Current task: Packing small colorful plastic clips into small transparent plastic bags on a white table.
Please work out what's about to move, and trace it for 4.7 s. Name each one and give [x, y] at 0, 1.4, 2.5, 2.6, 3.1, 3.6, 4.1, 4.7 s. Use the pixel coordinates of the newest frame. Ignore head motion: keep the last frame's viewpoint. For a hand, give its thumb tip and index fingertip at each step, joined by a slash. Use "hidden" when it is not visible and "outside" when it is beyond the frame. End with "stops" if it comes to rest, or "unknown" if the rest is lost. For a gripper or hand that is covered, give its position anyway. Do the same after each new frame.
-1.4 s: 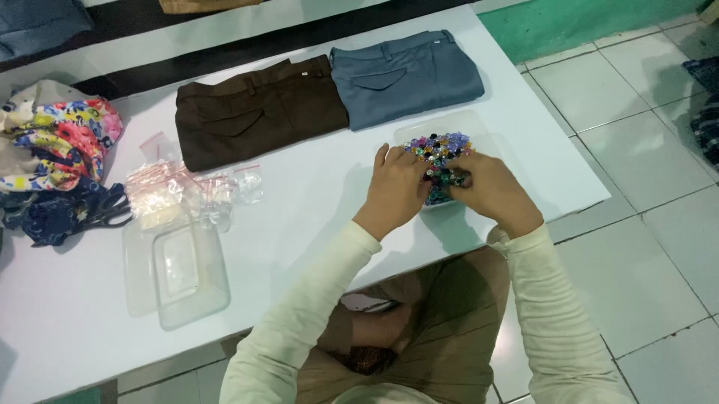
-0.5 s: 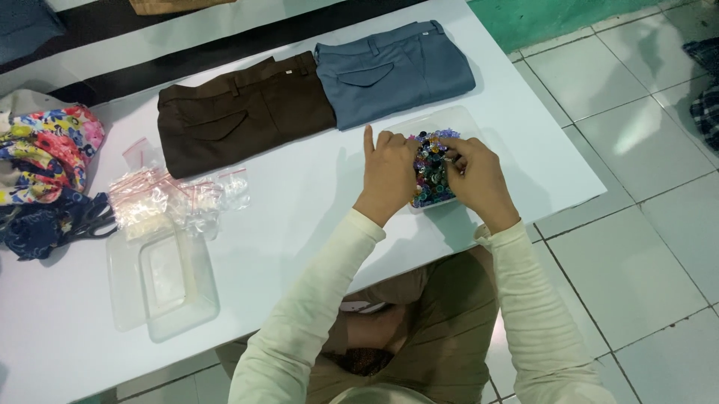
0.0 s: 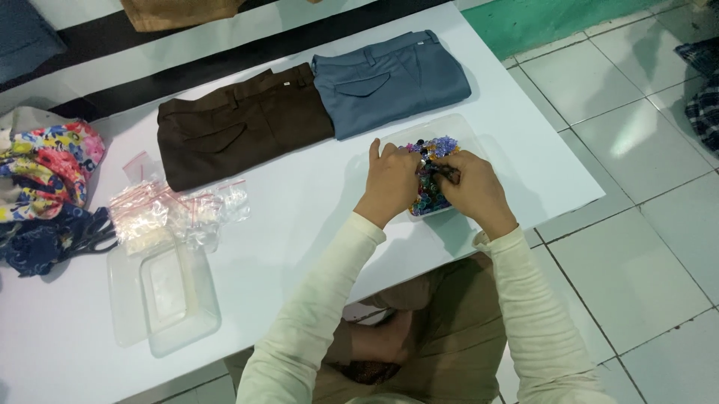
small purple plastic clip: hidden hidden [377, 176] [354, 185] [292, 208] stops
small purple plastic clip: hidden hidden hidden [365, 190] [296, 207] stops
left hand: [409, 176]/[414, 171] [403, 181]/[409, 174] [373, 182]/[377, 173] [350, 192]/[353, 182] [289, 215]/[290, 207] [292, 217]/[289, 207] [293, 215]/[285, 199] [410, 173]/[414, 162]
right hand: [443, 177]/[435, 161] [432, 185]/[422, 174] [391, 179]/[388, 172] [364, 197]/[360, 189] [299, 210]/[294, 206] [296, 215]/[293, 205] [310, 222]/[310, 203] [449, 180]/[444, 165]

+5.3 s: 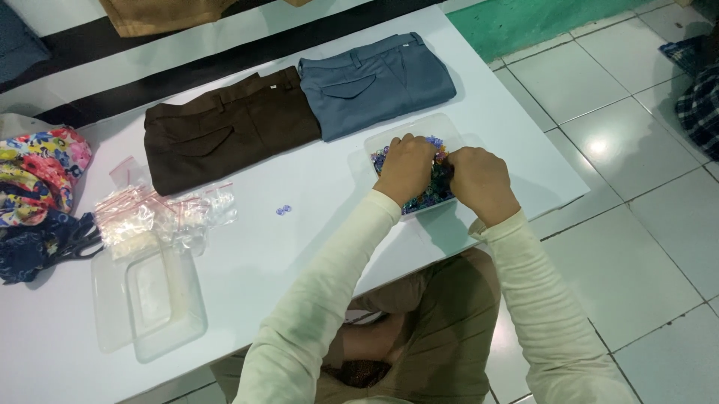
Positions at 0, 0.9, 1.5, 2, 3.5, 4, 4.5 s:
small purple plastic clip: hidden hidden [309, 218] [284, 219] stops
small purple plastic clip: hidden [436, 154] [332, 217] [287, 216] stops
left hand: [426, 162]/[426, 161] [428, 156]/[436, 141] [310, 224]/[312, 212] [280, 226]/[281, 218] [421, 152]/[421, 154] [416, 160]/[419, 161] [402, 157]/[403, 151]
right hand: [461, 175]/[456, 179] [443, 158]/[436, 148] [331, 223]/[321, 216] [290, 220]/[287, 214] [448, 155]/[438, 147] [449, 147]/[443, 143] [434, 145]/[421, 141]

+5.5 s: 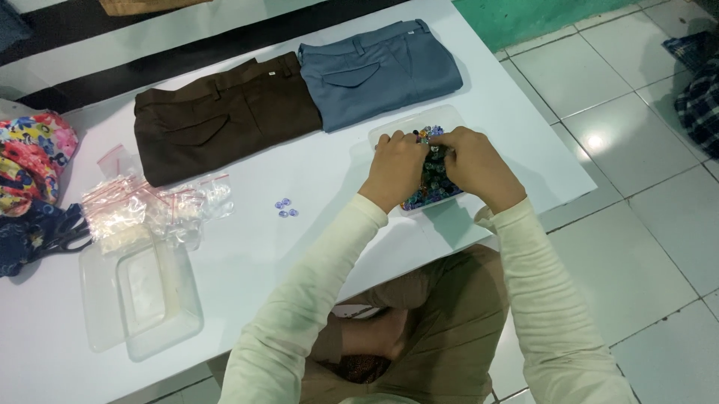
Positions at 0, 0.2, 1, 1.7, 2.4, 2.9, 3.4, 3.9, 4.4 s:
left hand: [413, 162]/[418, 159] [408, 159]/[412, 158] [419, 164]/[424, 159] [419, 168]/[426, 168] [424, 162]/[434, 140] [428, 168]/[431, 165] [415, 157]/[416, 158] [412, 157]/[415, 158] [423, 150]/[424, 148]
right hand: [450, 151]/[433, 140] [452, 153]/[435, 143] [459, 179]/[451, 166] [459, 175]/[444, 158] [446, 166]/[445, 165] [461, 167]/[447, 158] [457, 157]/[452, 151] [446, 142]/[439, 144] [442, 146]/[431, 136]

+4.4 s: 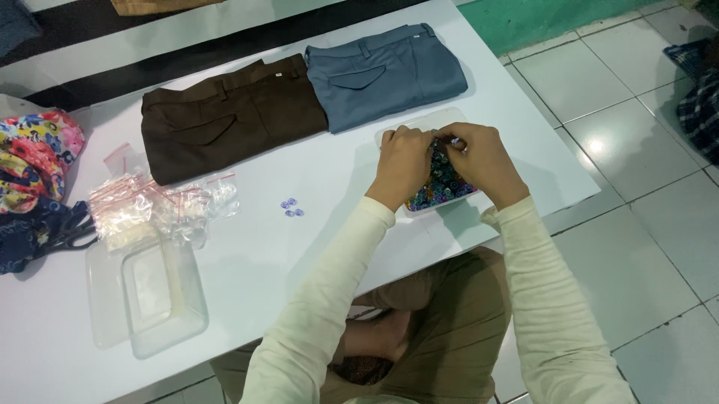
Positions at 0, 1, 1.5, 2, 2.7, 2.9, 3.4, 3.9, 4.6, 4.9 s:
left hand: [426, 150]/[427, 148] [285, 238]/[285, 231] [290, 229]/[285, 222] [329, 224]/[329, 217] [401, 176]/[402, 173] [405, 180]/[406, 178] [389, 154]/[394, 153] [398, 161]/[400, 155] [411, 150]/[417, 144] [408, 146]/[415, 139]
right hand: [445, 145]/[435, 136] [304, 229]/[298, 223] [299, 223]/[295, 219] [345, 243]/[334, 227] [432, 188]/[425, 179] [431, 174]/[424, 163] [437, 162]/[422, 154] [439, 153]/[426, 141] [434, 151]/[427, 141] [429, 142]/[422, 135]

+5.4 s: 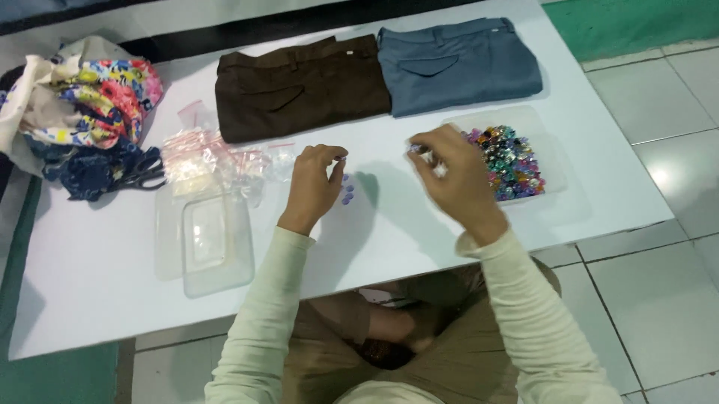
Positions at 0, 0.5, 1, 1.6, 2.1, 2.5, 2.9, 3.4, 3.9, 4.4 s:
small purple plastic clip: [344, 159] [336, 171] [333, 171] [333, 171] [333, 171] [333, 171] [333, 171] [333, 171] hidden hidden
small purple plastic clip: [411, 147] [343, 165] [342, 168] [343, 167] [343, 167] [343, 167] [343, 167] [343, 167] hidden hidden
small clear zip bag: [282, 162] [282, 162] [282, 162] [300, 147] [317, 141] [311, 144] [323, 139] [349, 135] [347, 138] [341, 131]
small clear zip bag: hidden hidden hidden hidden hidden [300, 138] [298, 123] [287, 134] [258, 161] [258, 161]
left hand: [339, 163]/[346, 155] [328, 177]/[335, 169] [318, 171]/[319, 160] [289, 152]/[292, 149] [326, 151]/[332, 148] [296, 137]/[298, 131] [299, 121]/[302, 121] [276, 145]/[279, 145] [349, 156]/[338, 140] [336, 144]/[337, 133]
right hand: [409, 153]/[409, 145] [346, 170]/[341, 164] [345, 168]/[338, 157] [349, 155]/[348, 155] [350, 138]/[348, 141] [348, 145]/[346, 147] [333, 140]/[333, 135] [353, 134]/[353, 136] [345, 141]/[347, 141] [340, 139]/[340, 133]

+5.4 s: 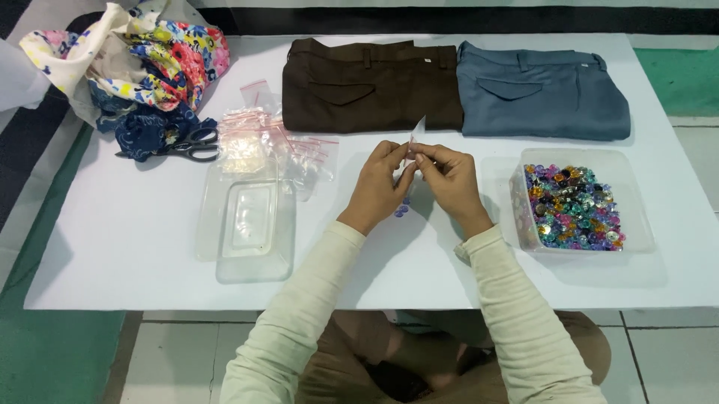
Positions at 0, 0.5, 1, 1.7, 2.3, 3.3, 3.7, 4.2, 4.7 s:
small clear zip bag: [415, 141] [408, 155] [402, 144] [408, 144] [417, 148] [397, 141] [394, 142] [400, 149] [377, 147]
left hand: [412, 166]/[411, 146] [409, 163]/[412, 164] [417, 167]/[410, 170] [421, 161]/[420, 164] [419, 157]/[416, 162] [401, 152]/[396, 160] [389, 146]/[395, 128] [407, 164]/[406, 131] [388, 156]/[381, 122]
right hand: [415, 155]/[408, 147] [412, 154]/[412, 147] [409, 153]/[406, 159] [424, 145]/[414, 153] [417, 155]/[414, 157] [404, 161]/[409, 157] [404, 143]/[405, 139] [406, 143]/[411, 142] [392, 182]/[388, 169]

